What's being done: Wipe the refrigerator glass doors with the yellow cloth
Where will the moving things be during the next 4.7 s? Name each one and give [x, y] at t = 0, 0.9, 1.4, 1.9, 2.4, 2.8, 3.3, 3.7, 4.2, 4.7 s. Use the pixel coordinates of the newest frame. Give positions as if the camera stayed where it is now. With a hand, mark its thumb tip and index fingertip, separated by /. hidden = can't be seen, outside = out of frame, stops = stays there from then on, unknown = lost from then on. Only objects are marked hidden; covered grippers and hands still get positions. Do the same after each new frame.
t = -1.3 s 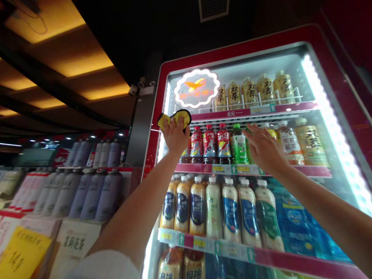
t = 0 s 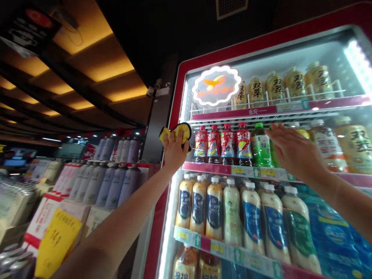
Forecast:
yellow cloth with black trim: [176, 134] [175, 143] [250, 133] [224, 140] [177, 111] [173, 130] [175, 111] [176, 149] [176, 145] [199, 133]
left hand: [187, 141]/[182, 130] [188, 150]/[183, 138] [261, 149]/[260, 132] [231, 157]/[232, 140] [187, 118]/[184, 108] [183, 138]/[181, 126] [183, 117]/[180, 107] [184, 158]/[184, 142] [184, 154]/[184, 141] [209, 145]/[210, 130]
right hand: [273, 141]/[266, 131] [272, 142]/[263, 128] [283, 145]/[266, 128] [280, 146]/[266, 131] [266, 140]/[259, 134] [236, 151]/[232, 142] [238, 152]/[231, 141] [239, 152]/[231, 140] [247, 160]/[235, 149] [270, 161]/[255, 149]

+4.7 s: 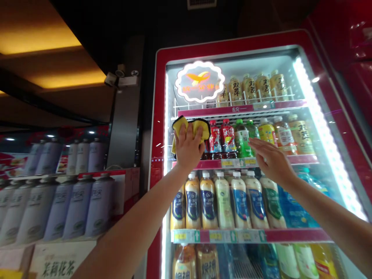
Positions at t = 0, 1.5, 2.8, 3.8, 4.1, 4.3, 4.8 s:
yellow cloth with black trim: [191, 132] [240, 124] [291, 135] [328, 139] [339, 128] [341, 144] [337, 135]
left hand: [202, 144]/[201, 129] [253, 137]/[251, 121] [296, 155]/[306, 140] [346, 156]/[354, 139] [358, 143]/[360, 122] [353, 164]/[360, 133] [349, 154]/[346, 120]
right hand: [256, 153]/[243, 143] [307, 155]/[296, 138] [356, 161]/[336, 145] outside/[370, 140] outside/[358, 129] [368, 159]/[342, 142] [364, 144]/[340, 129]

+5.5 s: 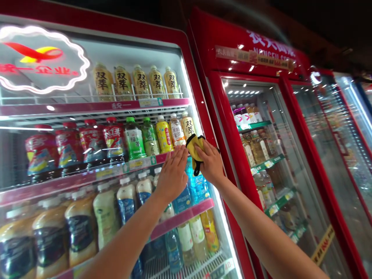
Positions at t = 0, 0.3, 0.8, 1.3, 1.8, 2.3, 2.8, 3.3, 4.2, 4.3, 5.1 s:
yellow cloth with black trim: [196, 150] [205, 160] [210, 174] [208, 184] [194, 188] [170, 199] [154, 212] [131, 211] [83, 211] [66, 230] [54, 241]
left hand: [183, 171]/[189, 148] [186, 178]/[190, 156] [178, 181]/[180, 160] [171, 199]/[165, 174] [149, 215]/[136, 188] [127, 220]/[109, 194] [120, 231]/[102, 203] [90, 248]/[64, 221] outside/[1, 256] outside/[2, 257] outside
right hand: [201, 162]/[193, 147] [205, 171]/[202, 153] [207, 186]/[205, 168] [206, 191]/[197, 184] [190, 195]/[180, 189] [167, 207]/[150, 202] [151, 224]/[131, 220] [125, 225]/[100, 219] [82, 215]/[52, 203] [61, 243]/[18, 237] [47, 256]/[6, 253]

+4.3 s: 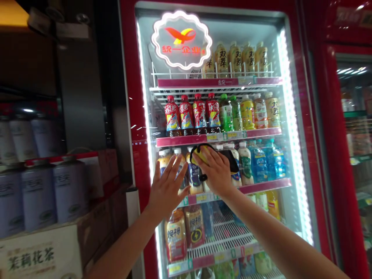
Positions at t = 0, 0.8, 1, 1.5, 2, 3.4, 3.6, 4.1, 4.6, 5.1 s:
yellow cloth with black trim: [210, 158] [205, 163] [185, 149] [180, 146] [161, 132] [166, 181] [168, 220] [179, 202] [201, 170] [224, 167]
left hand: [191, 185]/[189, 162] [162, 193]/[160, 171] [155, 201]/[147, 175] [145, 221]/[137, 193] [145, 218]/[141, 191] [138, 247]/[129, 220] [139, 254]/[130, 224] [150, 250]/[144, 222] [172, 237]/[167, 209] [191, 225]/[188, 198]
right hand: [203, 166]/[192, 154] [198, 171]/[185, 162] [174, 160]/[166, 146] [173, 158]/[158, 147] [153, 144]/[137, 139] [152, 197]/[142, 194] [154, 244]/[146, 242] [168, 218]/[154, 212] [197, 179]/[181, 170] [220, 176]/[208, 161]

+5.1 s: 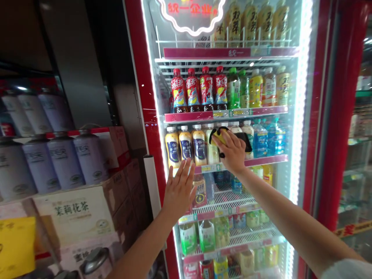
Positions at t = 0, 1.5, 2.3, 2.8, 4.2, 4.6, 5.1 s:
yellow cloth with black trim: [227, 140] [279, 160] [278, 162] [294, 158] [295, 195] [284, 196] [274, 195]
left hand: [197, 186]/[195, 164] [228, 185]/[230, 166] [257, 185]/[259, 165] [276, 184]/[278, 165] [267, 205]/[266, 186] [247, 214]/[251, 195] [231, 219]/[235, 201]
right hand: [222, 149]/[213, 135] [272, 167]/[276, 152] [273, 169]/[271, 154] [287, 164]/[287, 149] [291, 202]/[283, 189] [275, 204]/[270, 192] [265, 205]/[257, 193]

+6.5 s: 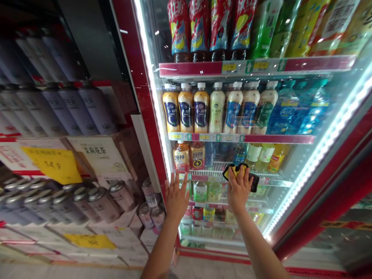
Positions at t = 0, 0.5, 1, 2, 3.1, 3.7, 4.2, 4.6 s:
yellow cloth with black trim: [239, 176] [230, 174] [224, 176] [184, 174] [187, 189] [215, 184] [226, 185] [238, 183]
left hand: [186, 190]/[187, 173] [181, 190]/[180, 173] [179, 193]/[176, 176] [155, 203]/[155, 187] [154, 206]/[156, 190] [167, 205]/[173, 191] [184, 202]/[188, 188] [201, 199]/[205, 185]
right hand: [230, 181]/[228, 169] [220, 178]/[219, 166] [215, 182]/[209, 171] [174, 183]/[166, 179] [180, 198]/[173, 194] [209, 189]/[207, 179] [220, 189]/[221, 178] [233, 188]/[231, 176]

